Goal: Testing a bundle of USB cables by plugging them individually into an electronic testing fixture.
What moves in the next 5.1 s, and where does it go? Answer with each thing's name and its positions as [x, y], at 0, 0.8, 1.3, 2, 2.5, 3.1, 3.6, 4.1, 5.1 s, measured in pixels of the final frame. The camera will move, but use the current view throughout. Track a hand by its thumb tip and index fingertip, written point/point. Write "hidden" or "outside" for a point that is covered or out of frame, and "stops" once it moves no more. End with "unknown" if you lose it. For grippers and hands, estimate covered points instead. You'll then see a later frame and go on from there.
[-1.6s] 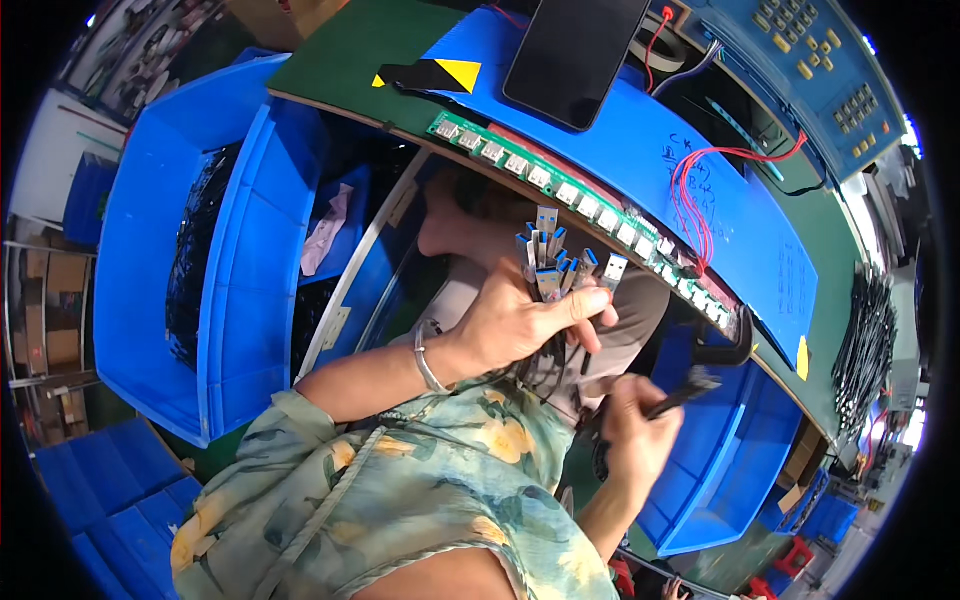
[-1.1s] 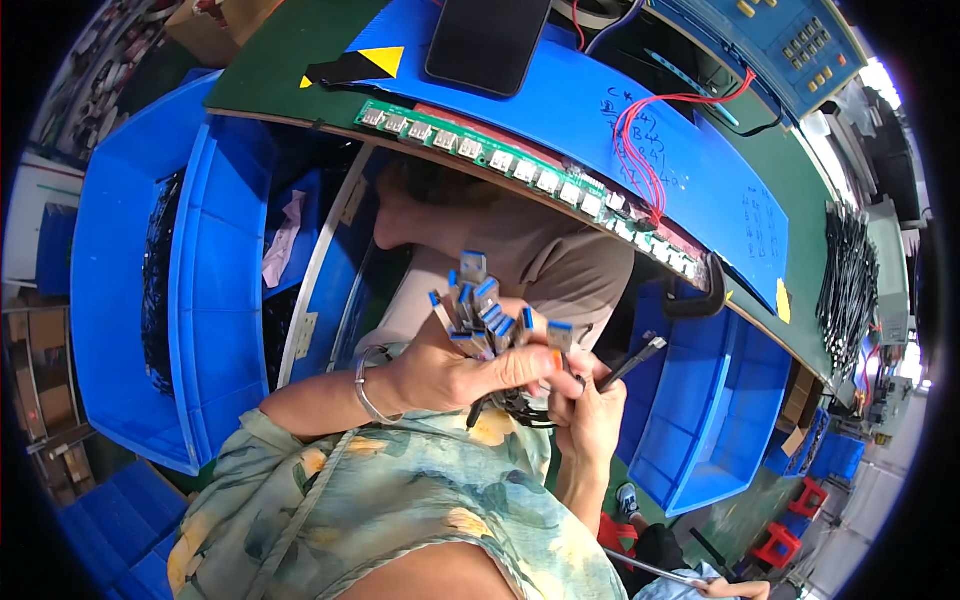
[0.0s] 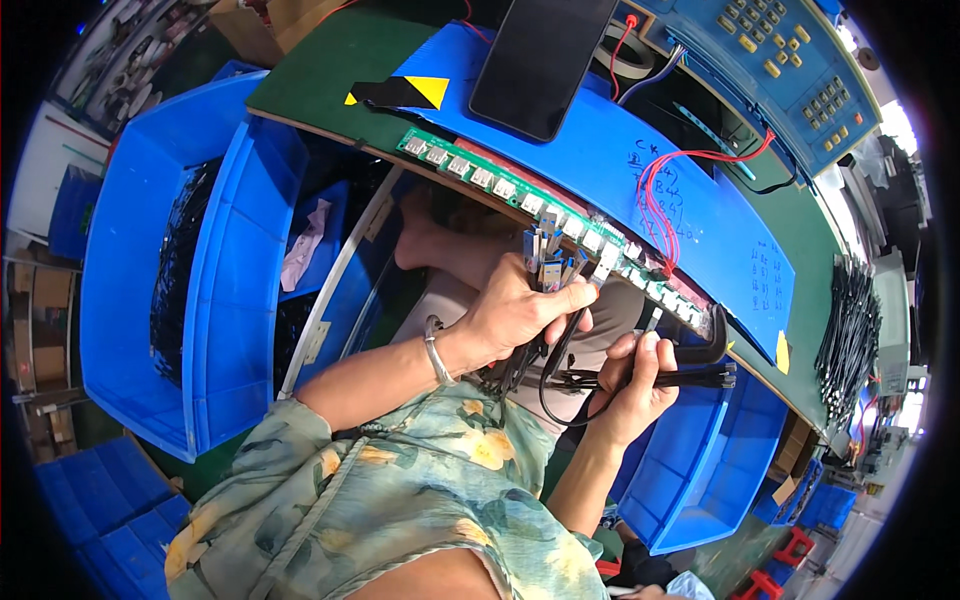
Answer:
bundle of black USB cables with blue-tipped plugs: [543, 285] [549, 283] [548, 281] [518, 284] [559, 329] [561, 325] [543, 299] [542, 287] [544, 287]
bundle of black USB cables: [667, 378] [663, 357] [665, 354] [662, 458] [657, 375] [666, 372] [604, 400] [637, 482] [683, 415]
black USB cable: hidden hidden hidden hidden hidden [589, 354] [553, 381] [577, 407] [562, 427]
left hand: [591, 289]/[588, 305] [596, 278]/[595, 293] [596, 278]/[592, 294] [567, 304]/[574, 298] [567, 371]/[584, 346] [597, 352]/[579, 365] [596, 318]/[592, 330] [592, 299]/[582, 311] [595, 300]/[584, 312]
right hand: [654, 338]/[635, 358] [643, 318]/[632, 327] [646, 316]/[622, 325] [718, 455]/[684, 447] [606, 339]/[599, 329] [635, 331]/[615, 337] [537, 388]/[560, 399] [596, 480]/[619, 492] [679, 372]/[661, 381]

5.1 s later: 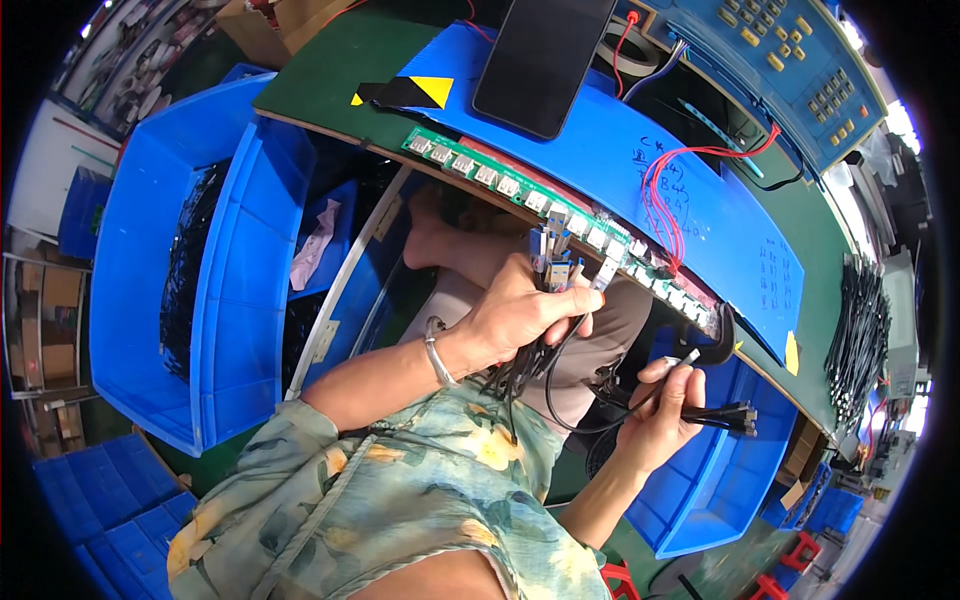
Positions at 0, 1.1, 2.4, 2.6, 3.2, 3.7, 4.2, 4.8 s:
bundle of black USB cables with blue-tipped plugs: [549, 285] [550, 277] [549, 280] [549, 280] [573, 332] [566, 342] [595, 343] [537, 328]
bundle of black USB cables: [690, 415] [678, 344] [660, 334] [658, 338] [675, 432] [680, 409] [717, 410] [668, 433]
black USB cable: [567, 426] [559, 406] [558, 401] [554, 401] [615, 423] hidden hidden hidden
left hand: [600, 297]/[589, 310] [600, 283]/[596, 296] [602, 286]/[595, 297] [601, 285]/[594, 298] [591, 382]/[626, 349] [603, 379]/[612, 363] [614, 374]/[611, 375] [590, 350]/[590, 359]
right hand: [686, 371]/[668, 381] [649, 308]/[640, 323] [646, 309]/[593, 326] [652, 317]/[608, 336] [643, 380]/[629, 374] [628, 354]/[637, 344] [660, 363]/[675, 359] [671, 397]/[650, 383]

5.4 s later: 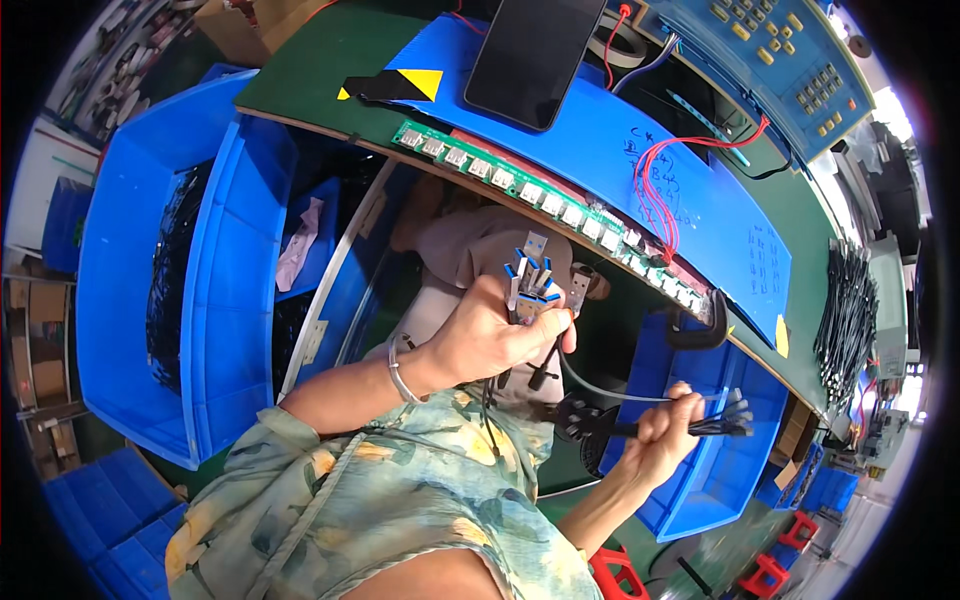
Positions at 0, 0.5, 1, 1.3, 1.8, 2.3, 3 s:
bundle of black USB cables with blue-tipped plugs: [528, 300] [547, 278] [545, 272] stops
bundle of black USB cables: [675, 427] [691, 391] [683, 361] [683, 356] [680, 334] stops
black USB cable: [597, 390] [576, 406] [544, 403] [547, 401] [554, 395] stops
left hand: [565, 318]/[563, 327] [588, 285]/[581, 310] [587, 280]/[584, 297] [589, 273]/[587, 289] [598, 268]/[595, 281] stops
right hand: [700, 395]/[682, 397] [694, 351]/[672, 354] [650, 326]/[635, 344] [646, 321]/[633, 344] [646, 304]/[638, 309] [647, 301]/[636, 316] [649, 297]/[632, 307]

